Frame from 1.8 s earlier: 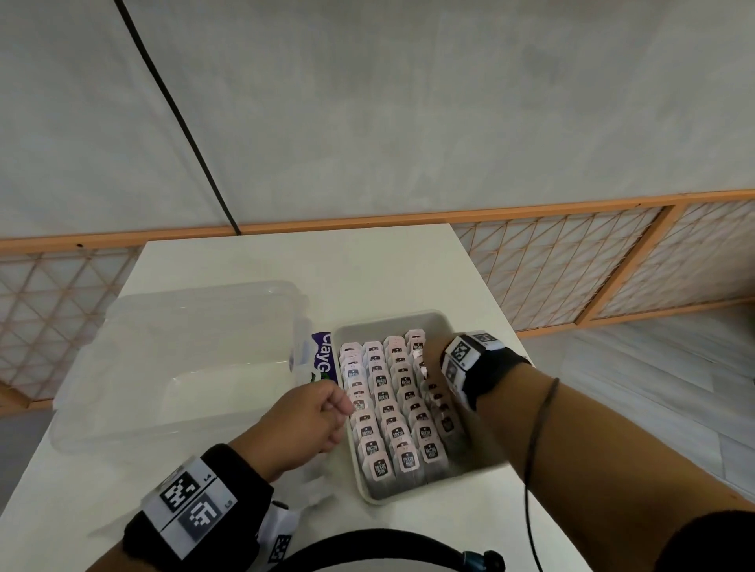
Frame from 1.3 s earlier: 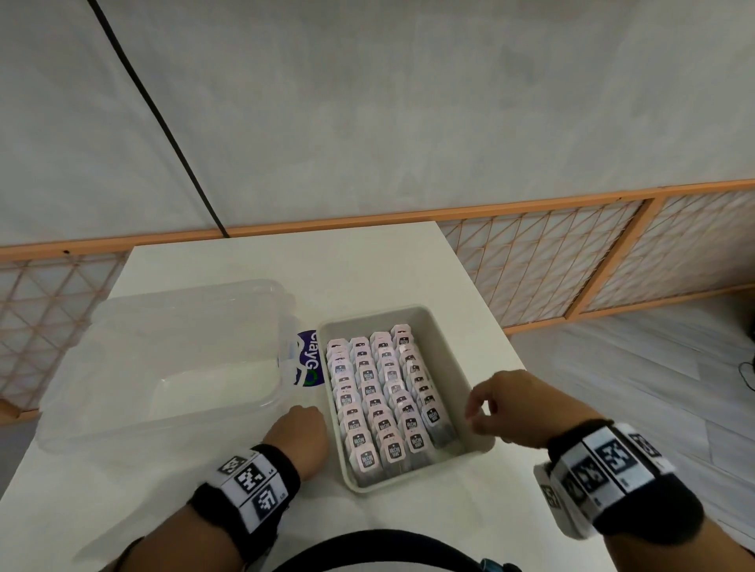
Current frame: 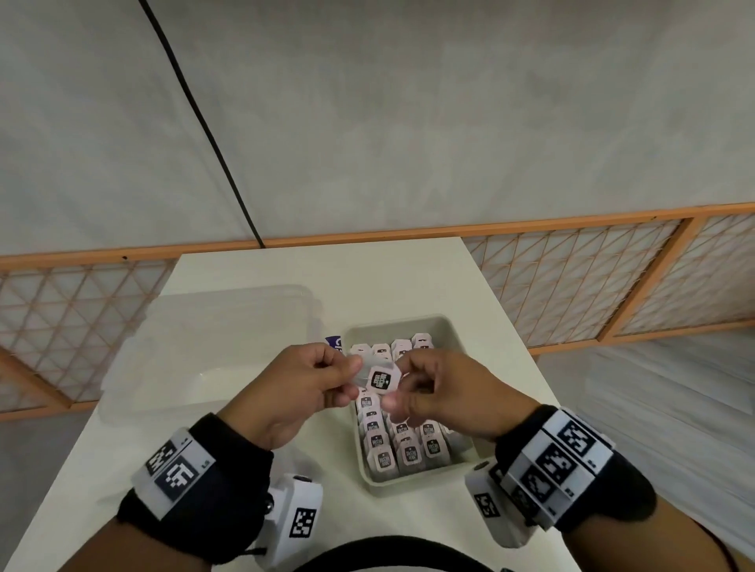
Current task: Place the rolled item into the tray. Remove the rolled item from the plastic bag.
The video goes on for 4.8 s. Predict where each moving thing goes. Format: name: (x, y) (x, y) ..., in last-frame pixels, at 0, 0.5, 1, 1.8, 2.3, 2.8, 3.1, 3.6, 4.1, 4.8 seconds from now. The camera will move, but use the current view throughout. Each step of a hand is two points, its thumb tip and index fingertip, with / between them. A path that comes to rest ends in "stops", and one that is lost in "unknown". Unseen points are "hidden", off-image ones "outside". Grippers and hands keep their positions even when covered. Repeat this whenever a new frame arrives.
small white sachet with dark label: (379, 377) (383, 353) (383, 348) (454, 408) (459, 429) (458, 427) (458, 434) hidden hidden hidden
clear plastic bag: (206, 454) (206, 454) (206, 454) (206, 454) (206, 454) (206, 454) (206, 454) (206, 454) (122, 528) (206, 515)
bunch of white sachets: hidden hidden hidden hidden hidden hidden hidden (228, 511) (206, 493) hidden
left hand: (361, 360)/(353, 370) (385, 372)/(385, 360) (375, 335)/(379, 330) (378, 398)/(381, 394) (366, 429)/(366, 403) (370, 429)/(366, 397) (332, 391)/(341, 382) (175, 458)/(178, 466) (159, 501)/(143, 471) (212, 478)/(242, 423)
right hand: (379, 402)/(388, 387) (401, 350)/(406, 339) (386, 334)/(392, 335) (449, 384)/(442, 366) (462, 398)/(444, 374) (445, 392)/(439, 373) (427, 357)/(429, 359) (236, 475)/(212, 469) (245, 484)/(225, 461) (253, 490)/(243, 474)

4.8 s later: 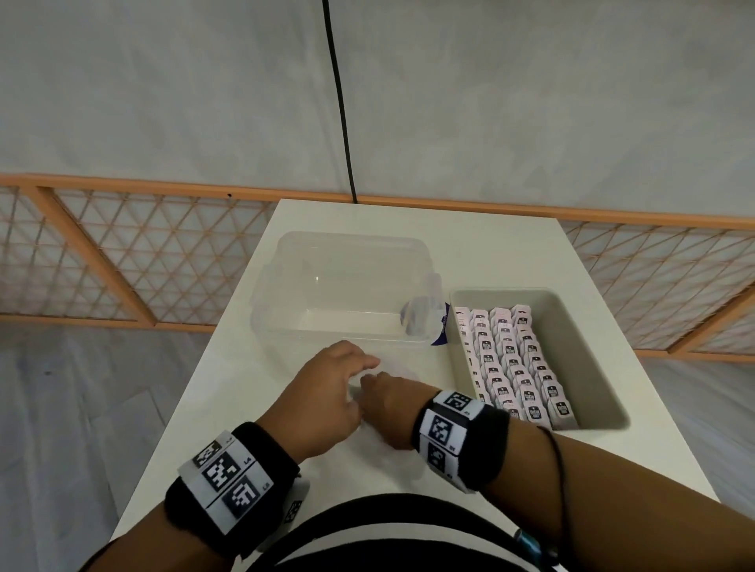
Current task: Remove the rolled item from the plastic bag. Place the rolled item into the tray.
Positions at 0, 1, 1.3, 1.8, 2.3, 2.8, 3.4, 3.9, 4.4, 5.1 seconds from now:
clear plastic bag: (368, 425) (380, 426) (389, 432) (397, 432) (418, 439) (442, 396) stops
bunch of white sachets: hidden hidden hidden hidden (408, 401) (504, 333) (505, 311) (505, 293) (489, 285) (495, 282)
small white sachet with dark label: hidden hidden hidden hidden hidden hidden (564, 322) (539, 311) (529, 287) (529, 303)
left hand: (358, 397)/(383, 355) (357, 391)/(402, 357) (375, 389)/(421, 359) (382, 383)/(427, 350) (357, 378)/(389, 341) (424, 313)/(412, 310) (525, 316)/(527, 307) (522, 311)/(522, 285) (512, 299)/(508, 280) (525, 309)/(514, 281)
right hand: (377, 417)/(363, 402) (384, 428)/(375, 405) (387, 413)/(385, 402) (396, 417)/(391, 402) (406, 401)/(406, 395) (495, 339)/(488, 325) (542, 294)/(529, 295) (528, 325)/(532, 315) (536, 280)/(540, 282) (522, 284)/(534, 290)

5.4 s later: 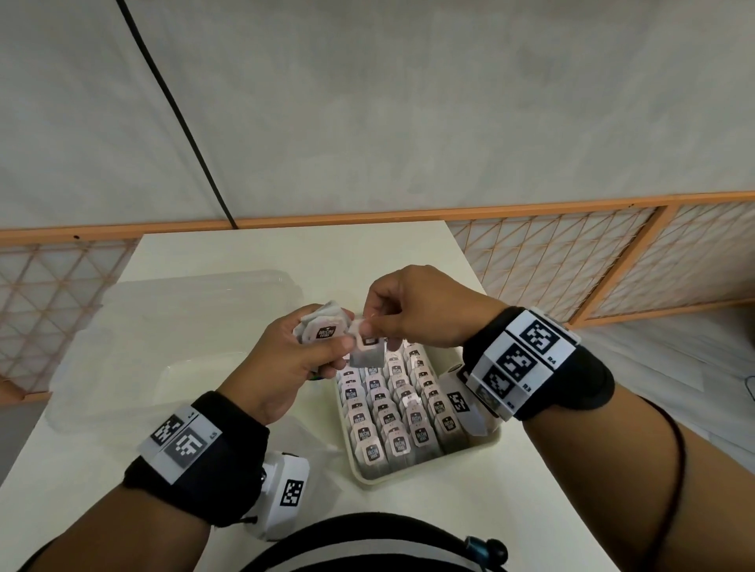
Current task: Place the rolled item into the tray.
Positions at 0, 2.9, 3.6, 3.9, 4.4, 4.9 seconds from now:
bunch of white sachets: (322, 328) (347, 380) (334, 370) (328, 381) (331, 413) (331, 412)
small white sachet with dark label: (368, 343) (450, 426) hidden hidden hidden hidden
small white sachet with dark label: hidden (403, 453) (403, 453) (403, 453) (386, 467) (389, 459)
left hand: (359, 347)/(353, 321) (352, 395)/(361, 384) (345, 386)/(356, 378) (350, 407)/(354, 381) (330, 431)/(360, 411) (331, 430)/(360, 413)
right hand: (358, 329)/(367, 326) (438, 398)/(425, 385) (400, 401)/(387, 396) (381, 401)/(366, 394) (398, 440)/(382, 447) (403, 446)/(388, 444)

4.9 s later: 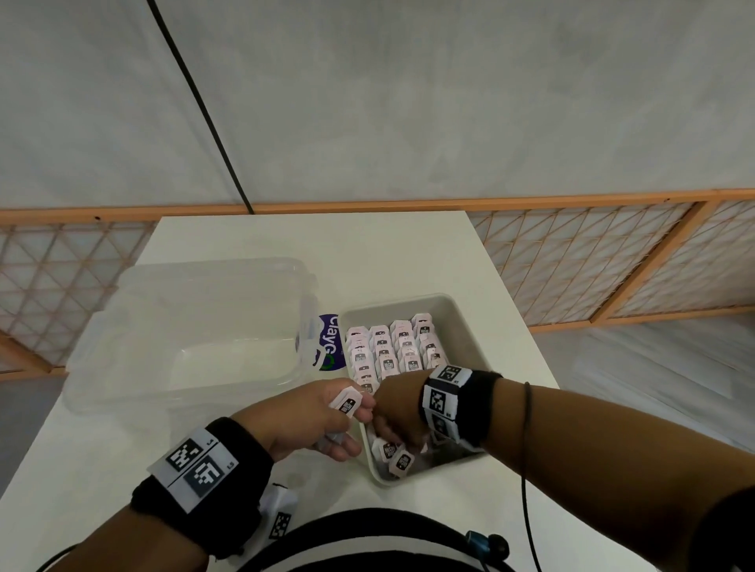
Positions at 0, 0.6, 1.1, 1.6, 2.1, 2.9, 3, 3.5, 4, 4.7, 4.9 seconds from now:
bunch of white sachets: (343, 406) (343, 346) (338, 330) (336, 330) (347, 365) (353, 386) (353, 386) (352, 387) (352, 386) (350, 364) (346, 361)
small white sachet with dark label: (402, 461) (387, 375) (392, 349) (399, 356) (410, 415) (396, 457) (396, 457) (394, 447) (392, 453) (390, 451) (388, 447)
left hand: (343, 424)/(372, 408) (370, 365)/(365, 343) (372, 352)/(364, 303) (372, 346)/(363, 301) (363, 376)/(366, 353) (367, 412)/(372, 372) (369, 413)/(372, 372) (369, 412)/(372, 371) (369, 412)/(373, 372) (366, 385)/(374, 357) (357, 384)/(370, 353)
right hand: (416, 443)/(400, 440) (396, 392)/(382, 358) (392, 337)/(395, 333) (392, 330)/(394, 333) (402, 407)/(401, 400) (397, 454)/(378, 445) (397, 454)/(380, 446) (393, 442)/(374, 426) (397, 449)/(380, 445) (393, 426)/(382, 435) (385, 426)/(374, 426)

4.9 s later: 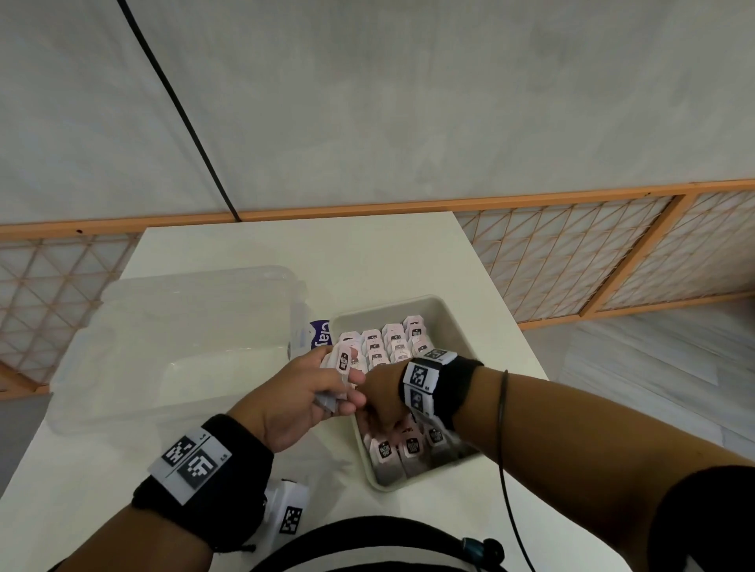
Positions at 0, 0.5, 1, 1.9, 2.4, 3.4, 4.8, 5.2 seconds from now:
bunch of white sachets: (339, 368) (343, 364) (349, 383) (348, 383) (345, 382) (355, 364) hidden hidden
small white sachet with dark label: hidden (371, 363) (418, 442) (415, 454) stops
left hand: (350, 390)/(362, 359) (364, 380)/(362, 346) (352, 390)/(373, 372) (353, 385)/(374, 372) (349, 388)/(371, 372) (386, 373)/(375, 313) (368, 390)/(371, 385) (368, 397)/(374, 389)
right hand: (380, 430)/(369, 431) (371, 359)/(365, 353) (420, 434)/(404, 427) (423, 449)/(404, 438) (402, 436)/(389, 441) (366, 361)/(366, 357) (444, 445)/(420, 414) unknown

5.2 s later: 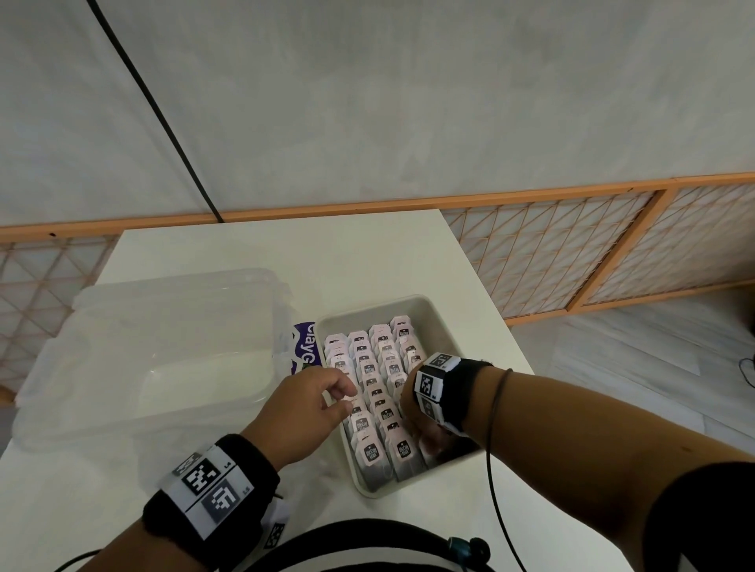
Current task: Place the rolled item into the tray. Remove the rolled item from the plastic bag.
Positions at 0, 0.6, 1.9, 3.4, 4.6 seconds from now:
clear plastic bag: (297, 484) (297, 484) (235, 503) (276, 509) (276, 509)
small white sachet with dark label: hidden hidden hidden (345, 430) (341, 362)
left hand: (353, 402)/(359, 393) (354, 419)/(359, 396) (189, 546)/(202, 479) (326, 469)/(314, 412) (340, 364)/(337, 368)

